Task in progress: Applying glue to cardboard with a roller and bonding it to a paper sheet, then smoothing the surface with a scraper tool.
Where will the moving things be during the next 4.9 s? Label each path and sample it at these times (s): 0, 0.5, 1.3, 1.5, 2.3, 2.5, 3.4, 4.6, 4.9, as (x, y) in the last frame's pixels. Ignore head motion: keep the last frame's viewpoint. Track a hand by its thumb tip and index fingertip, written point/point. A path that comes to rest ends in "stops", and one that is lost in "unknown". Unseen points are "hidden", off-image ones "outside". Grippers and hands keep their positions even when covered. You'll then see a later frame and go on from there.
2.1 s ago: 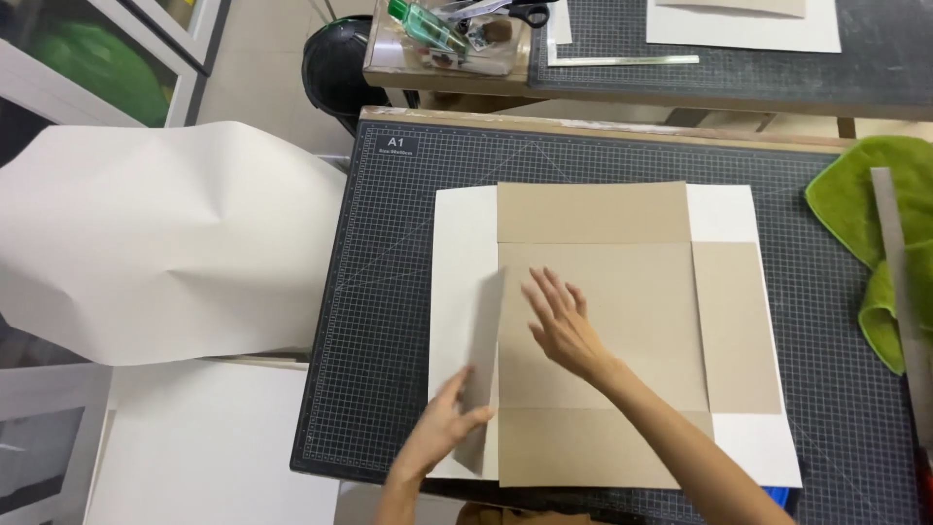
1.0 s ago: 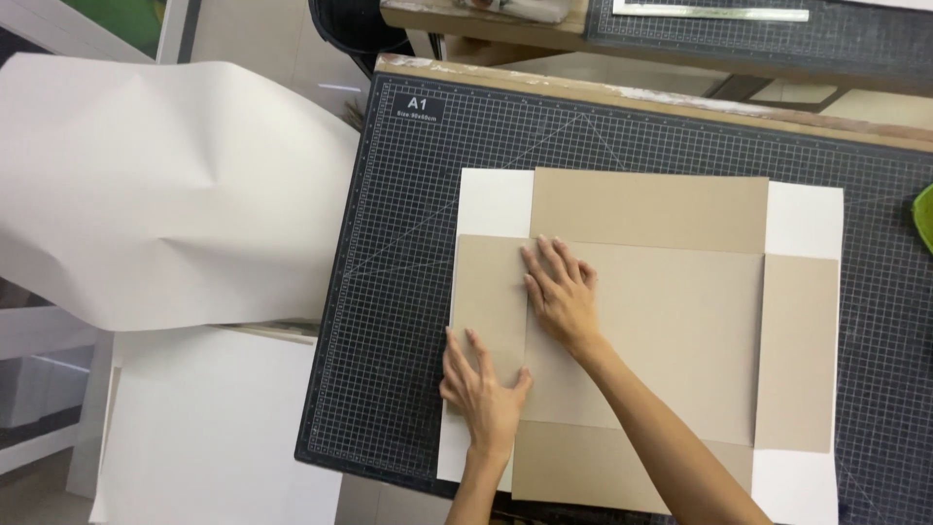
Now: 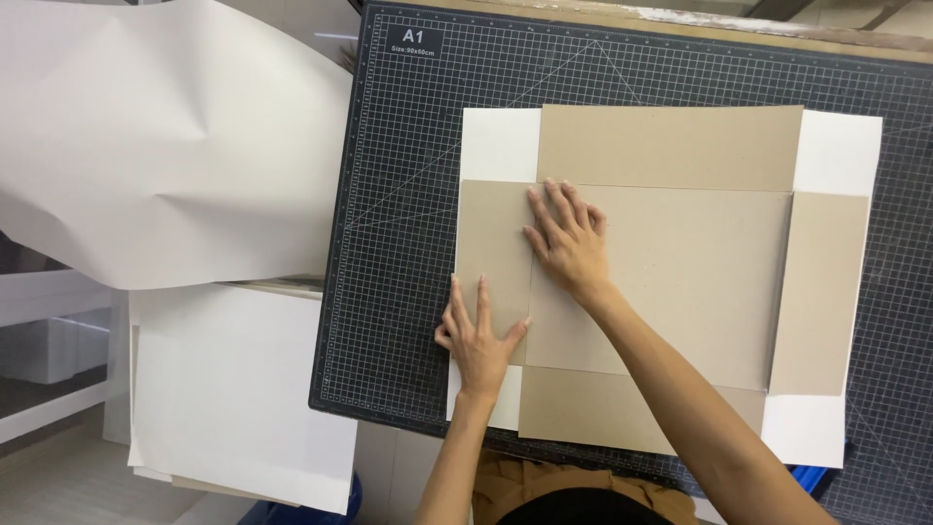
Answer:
narrow cardboard strip: (493, 271) (493, 272) (520, 266) stops
left hand: (531, 320)/(483, 279) (532, 318)/(492, 281) (577, 186)/(555, 142) (582, 190)/(558, 144) (579, 183)/(557, 139) (567, 192)/(540, 150) (537, 292)/(528, 252) (540, 182)/(522, 150) (541, 201)/(531, 164)
right hand: (526, 230)/(529, 195) (526, 228)/(529, 198) (809, 186)/(833, 161) (789, 184)/(822, 159) (788, 298)/(834, 289) (786, 317)/(828, 309) (794, 318)/(859, 307) (807, 181)/(860, 169) (786, 222)/(834, 197)

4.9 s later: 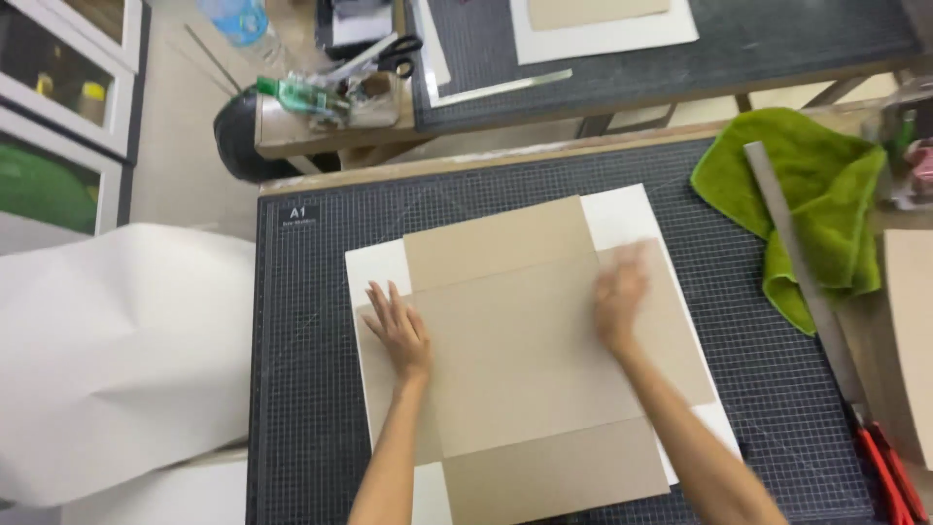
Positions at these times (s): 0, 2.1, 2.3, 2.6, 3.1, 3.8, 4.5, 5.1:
white paper sheet with cardboard panels: (525, 350) (525, 350) (525, 350) (525, 350) (520, 381) (478, 339) (500, 340) (500, 340)
blue plastic scraper: hidden hidden hidden hidden outside outside (621, 342) (603, 253)

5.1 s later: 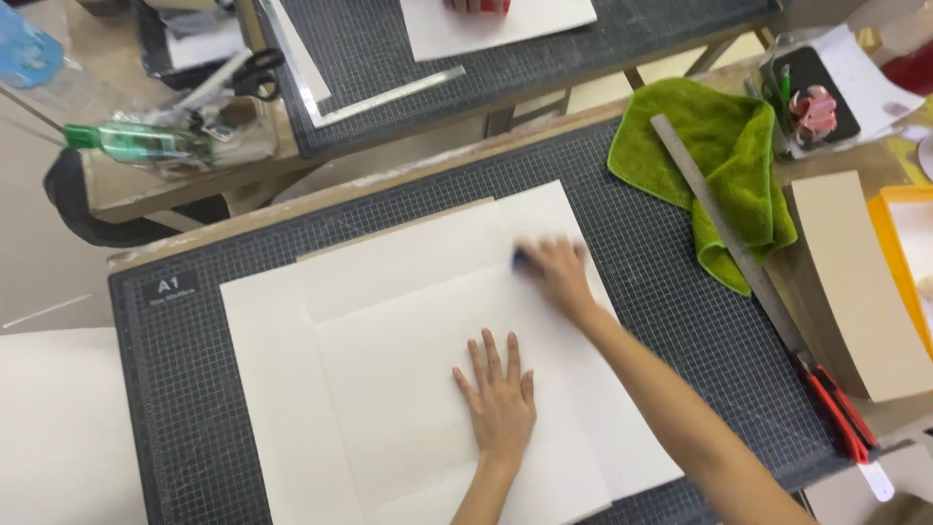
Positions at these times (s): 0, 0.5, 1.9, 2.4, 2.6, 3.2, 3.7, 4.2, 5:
blue plastic scraper: (528, 260) (542, 300) (589, 336) (508, 261) (594, 218) (539, 273) (565, 400) (585, 318) (652, 366)
left hand: (529, 372)/(511, 334) (531, 371)/(515, 335) (535, 371)/(516, 335) (533, 374)/(515, 337) (534, 374)/(516, 335) (531, 368)/(514, 333) (514, 382)/(506, 347) (577, 457)/(575, 424) (583, 444)/(579, 417)
right hand: (523, 271)/(518, 251) (545, 314)/(530, 301) (588, 338)/(577, 322) (523, 263)/(519, 231) (586, 220)/(603, 193) (548, 280)/(559, 249) (582, 410)/(590, 380) (598, 322)/(581, 300) (649, 375)/(653, 341)

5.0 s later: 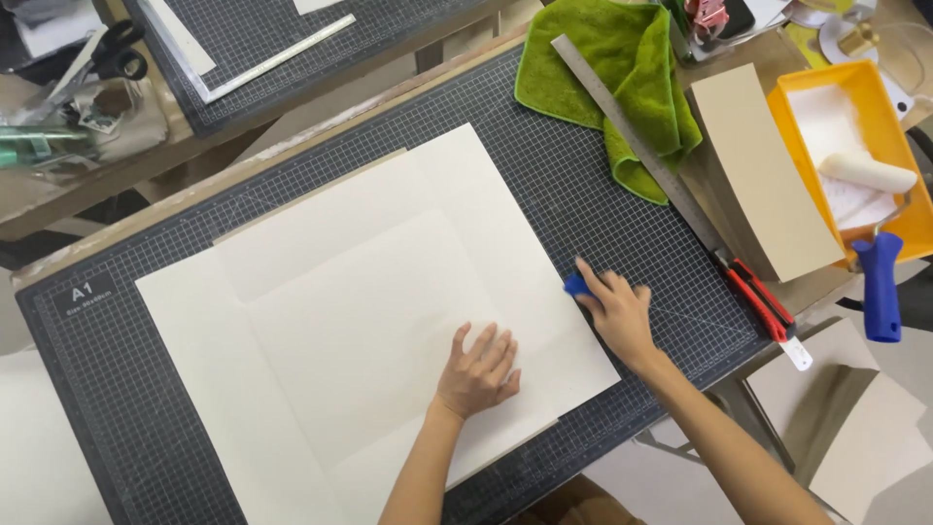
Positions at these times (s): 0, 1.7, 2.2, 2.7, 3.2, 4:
blue plastic scraper: (582, 287) (448, 180) (502, 227) (595, 336) (568, 340) (567, 296)
left hand: (519, 369)/(514, 345) (515, 338)/(514, 336) (507, 378)/(502, 352) (513, 368)/(507, 346) (513, 371)/(511, 346) (510, 360)/(512, 336)
right hand: (581, 296)/(579, 262) (447, 187)/(432, 172) (522, 232)/(497, 222) (598, 356)/(575, 344) (566, 354)/(546, 349) (558, 305)/(563, 282)

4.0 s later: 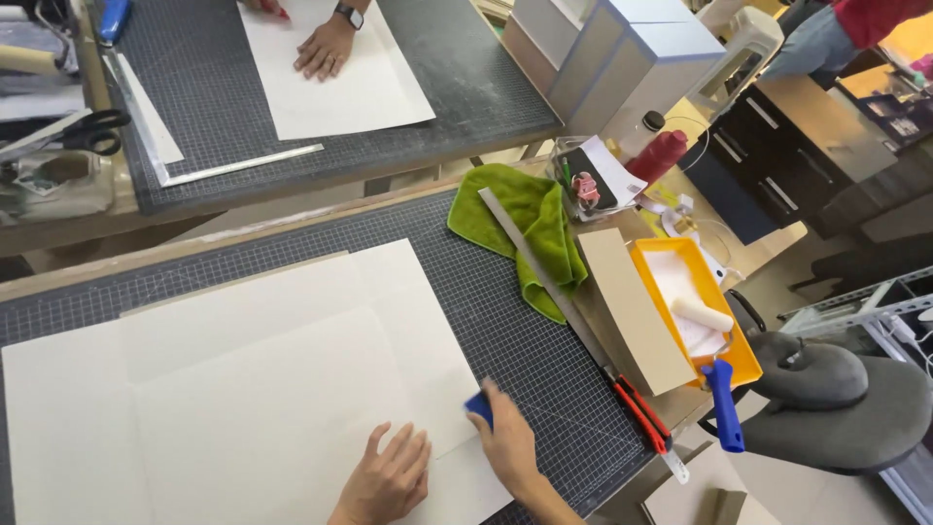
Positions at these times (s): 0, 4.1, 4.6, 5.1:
white paper sheet with cardboard panels: (255, 445) (301, 417) (317, 400) (286, 450)
blue plastic scraper: (481, 408) hidden hidden (400, 516)
left hand: (424, 470)/(427, 445) (491, 395)/(480, 380) (493, 396)/(477, 383) (463, 403)/(479, 399)

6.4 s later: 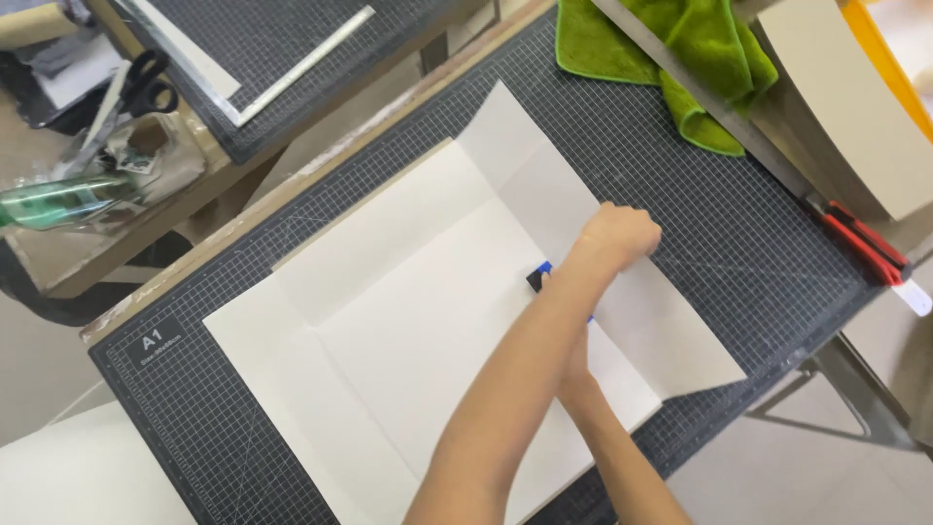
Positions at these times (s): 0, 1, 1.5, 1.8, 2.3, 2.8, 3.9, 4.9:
blue plastic scraper: (544, 280) (622, 324) (536, 213) (522, 197) (504, 176) (457, 207) (559, 315) (348, 356)
left hand: (621, 249)/(641, 252) (543, 321)/(532, 291) (574, 339)/(538, 306) (579, 337)/(535, 303) (580, 340)/(533, 307) (578, 344)/(533, 317) (531, 357)/(514, 329) outside/(504, 492)
right hand: (544, 307)/(540, 286) (603, 331)/(610, 305) (533, 231)/(532, 219) (513, 208)/(515, 193) (500, 195)/(503, 180) (461, 203)/(477, 195) (559, 314)/(574, 295) (368, 371)/(340, 356)

